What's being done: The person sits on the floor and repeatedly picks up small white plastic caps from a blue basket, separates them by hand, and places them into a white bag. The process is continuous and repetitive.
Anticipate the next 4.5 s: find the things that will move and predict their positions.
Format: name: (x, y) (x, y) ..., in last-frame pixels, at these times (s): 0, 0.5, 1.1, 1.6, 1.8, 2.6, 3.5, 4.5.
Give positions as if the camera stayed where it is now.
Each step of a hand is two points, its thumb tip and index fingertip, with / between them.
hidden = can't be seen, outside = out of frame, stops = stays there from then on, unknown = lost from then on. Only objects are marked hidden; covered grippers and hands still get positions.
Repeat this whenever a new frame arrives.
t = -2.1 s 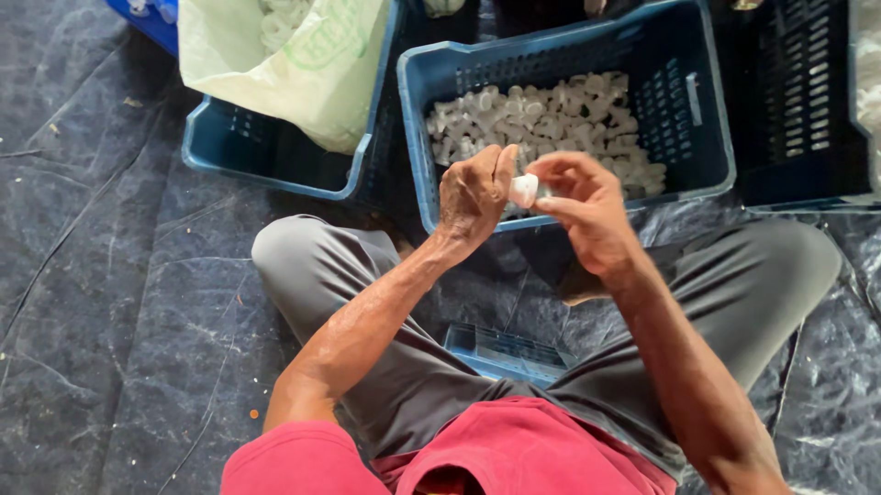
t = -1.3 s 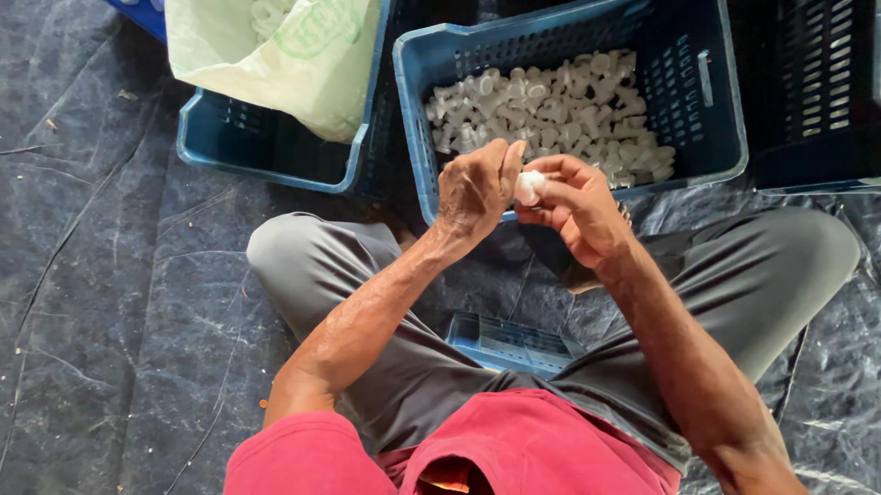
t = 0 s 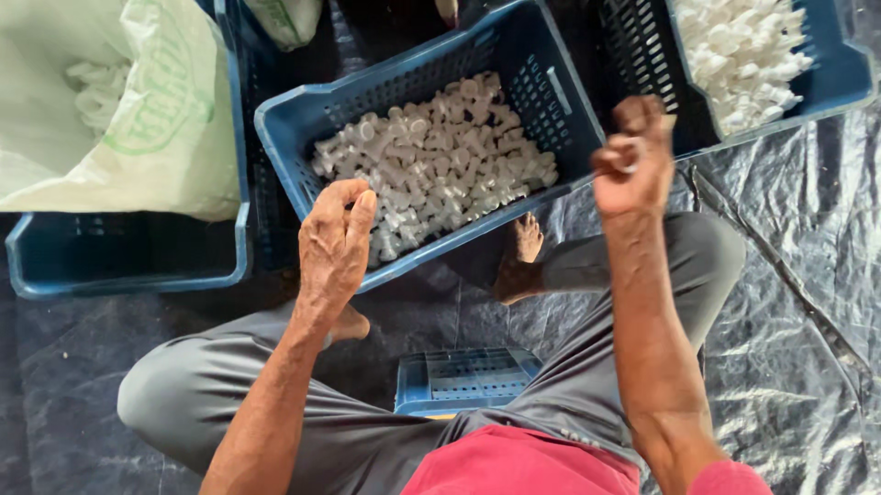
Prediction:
white plastic cap: hidden hidden (406, 208) (415, 214) (419, 226) hidden hidden hidden
white plastic cap: hidden hidden hidden hidden hidden hidden (430, 223) (409, 227)
bunch of white plastic rings: (628, 162) hidden hidden (443, 241) (457, 253) hidden (457, 259) (468, 256)
left hand: (370, 196)/(364, 189) (188, 161)/(232, 157) (190, 170)/(236, 167) (411, 225)/(394, 204) (424, 241)/(414, 215) (250, 154)/(248, 148) (414, 201)/(404, 220) (390, 198)/(387, 216)
right hand: (661, 114)/(644, 101) (407, 179)/(406, 169) (402, 203)/(401, 201) (410, 213)/(409, 214) (430, 214)/(413, 219) (398, 232)/(410, 222) (433, 209)/(428, 233) (437, 236)/(427, 187)

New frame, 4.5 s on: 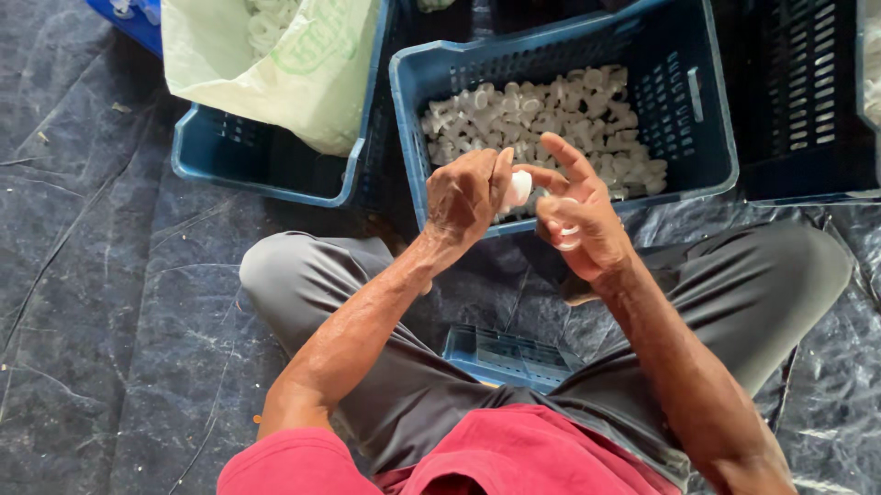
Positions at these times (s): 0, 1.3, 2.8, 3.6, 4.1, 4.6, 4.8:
white plastic cap: hidden hidden hidden (550, 201) (542, 197) (530, 192) (532, 193)
bunch of white plastic rings: (566, 231) (569, 225) hidden (578, 207) (559, 234) (575, 225) (579, 218)
left hand: (509, 156)/(499, 174) (497, 164)/(494, 172) (389, 72)/(393, 72) (543, 185)/(522, 194) (529, 164)/(521, 183) (514, 156)/(504, 180) (515, 160)/(506, 184)
right hand: (542, 203)/(544, 156) (576, 177)/(553, 192) (487, 203)/(478, 187) (535, 207)/(542, 193) (549, 188)/(529, 198) (555, 192)/(548, 165) (586, 164)/(554, 183)

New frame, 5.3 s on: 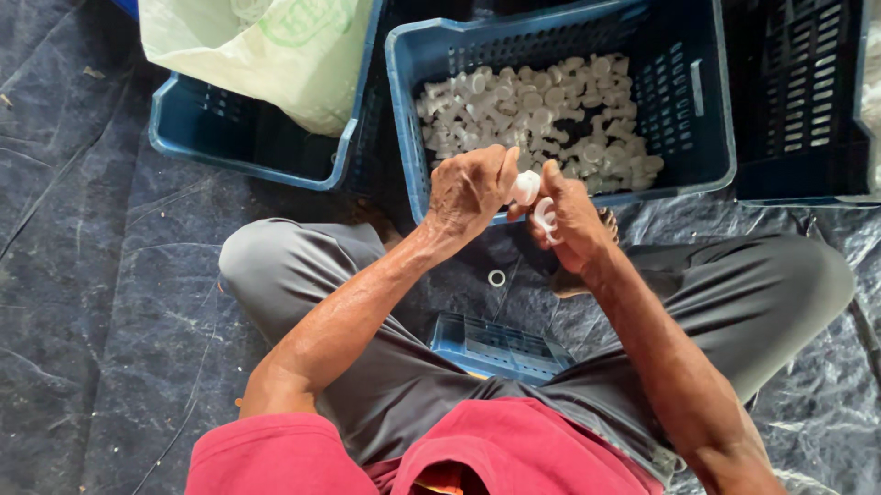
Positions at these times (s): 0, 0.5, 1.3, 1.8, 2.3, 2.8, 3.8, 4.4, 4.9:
white plastic cap: (526, 187) (513, 183) (527, 179) (526, 185) (516, 162) (707, 119) hidden hidden hidden
bunch of white plastic rings: (545, 219) (559, 196) (571, 209) (550, 217) (541, 207) hidden hidden (446, 254) hidden
small white plastic ring: (496, 278) (496, 278) (496, 278) (496, 278) (496, 278) (496, 278) hidden (428, 249) hidden
left hand: (515, 150)/(495, 174) (496, 142)/(501, 183) (511, 159)/(510, 174) (516, 166)/(512, 178) (501, 153)/(500, 145) (508, 177)/(503, 145) (322, 69)/(344, 88) (215, 58)/(233, 49) (210, 60)/(224, 46)
right hand: (554, 156)/(522, 188) (519, 203)/(523, 167) (564, 165)/(554, 156) (558, 161)/(520, 187) (549, 173)/(531, 171) (702, 146)/(684, 145) (495, 290)/(488, 279) (441, 216)/(421, 238) outside

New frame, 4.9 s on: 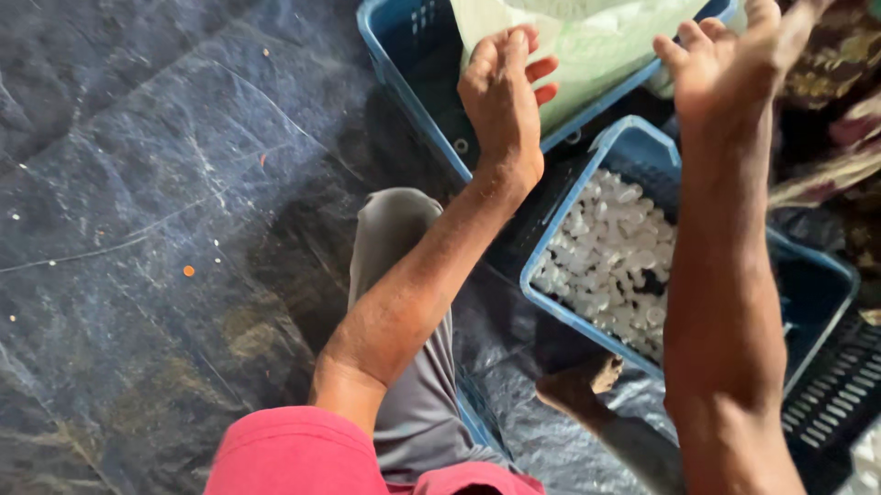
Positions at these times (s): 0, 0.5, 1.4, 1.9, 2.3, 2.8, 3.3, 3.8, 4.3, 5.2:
white plastic cap: hidden hidden (616, 289) (644, 370) (640, 354) (651, 343) (641, 336) (639, 344) (639, 341) (640, 353)
right hand: outside (567, 287)/(571, 258) (619, 286)/(613, 271) (673, 343)/(648, 332) (668, 336)/(641, 324) (666, 343)/(647, 336) (648, 342)/(653, 322) (655, 343)/(639, 333) (642, 339)/(629, 331) (641, 356)/(634, 336)

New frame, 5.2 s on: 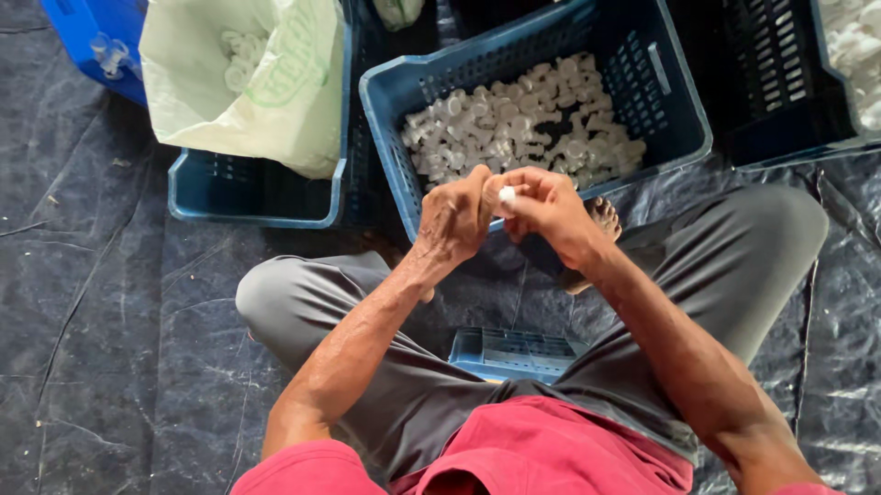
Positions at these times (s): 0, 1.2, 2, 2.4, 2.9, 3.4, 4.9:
white plastic cap: hidden hidden hidden (521, 175) (511, 183) (512, 186) (503, 192)
bunch of white plastic rings: hidden (674, 165) hidden hidden hidden hidden (541, 203)
left hand: (496, 182)/(484, 187) (463, 153)/(462, 148) (349, 96)/(369, 99) (394, 105)/(402, 115) (497, 162)/(496, 164) (497, 154)/(495, 156) (487, 153)/(486, 182)
right hand: (507, 198)/(497, 190) (701, 129)/(680, 124) (531, 204)/(532, 172) (516, 187)/(522, 169) (514, 198)/(509, 168) (510, 196)/(513, 177) (505, 209)/(509, 176)

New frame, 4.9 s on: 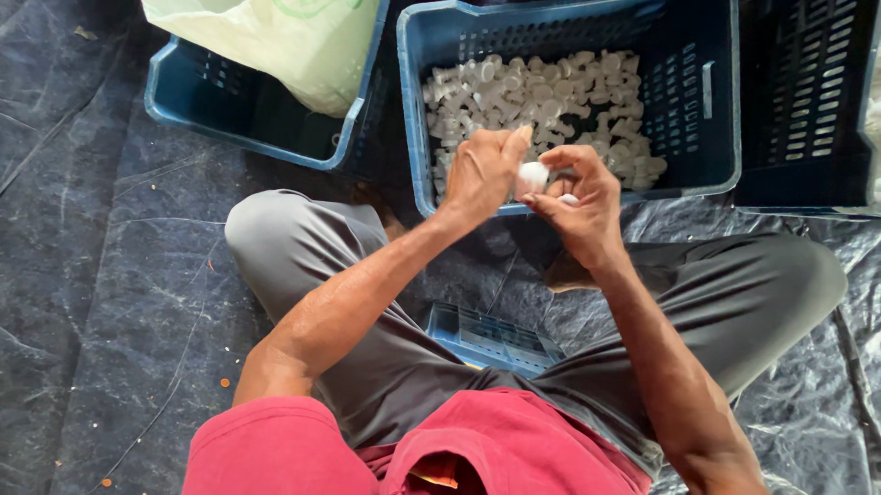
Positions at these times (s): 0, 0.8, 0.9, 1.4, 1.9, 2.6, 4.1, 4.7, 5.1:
white plastic cap: (531, 179) (526, 182) (515, 173) (519, 197) hidden hidden hidden hidden hidden
bunch of white plastic rings: (569, 201) (557, 207) (563, 193) (549, 203) hidden hidden hidden (561, 219) (552, 223)
left hand: (526, 133)/(514, 164) (522, 137)/(509, 172) (512, 124)/(501, 167) (523, 161)/(512, 157) (509, 139)/(502, 138) (439, 66)/(450, 82) (531, 153)/(529, 153) (525, 148)/(506, 168) (525, 153)/(504, 170)
right hand: (529, 197)/(543, 163) (529, 194)/(533, 174) (545, 193)/(555, 168) (525, 206)/(518, 194) (813, 156)/(798, 152) (602, 166)/(609, 139) (535, 203)/(540, 168) (564, 171)/(540, 172) (562, 174)/(527, 177)

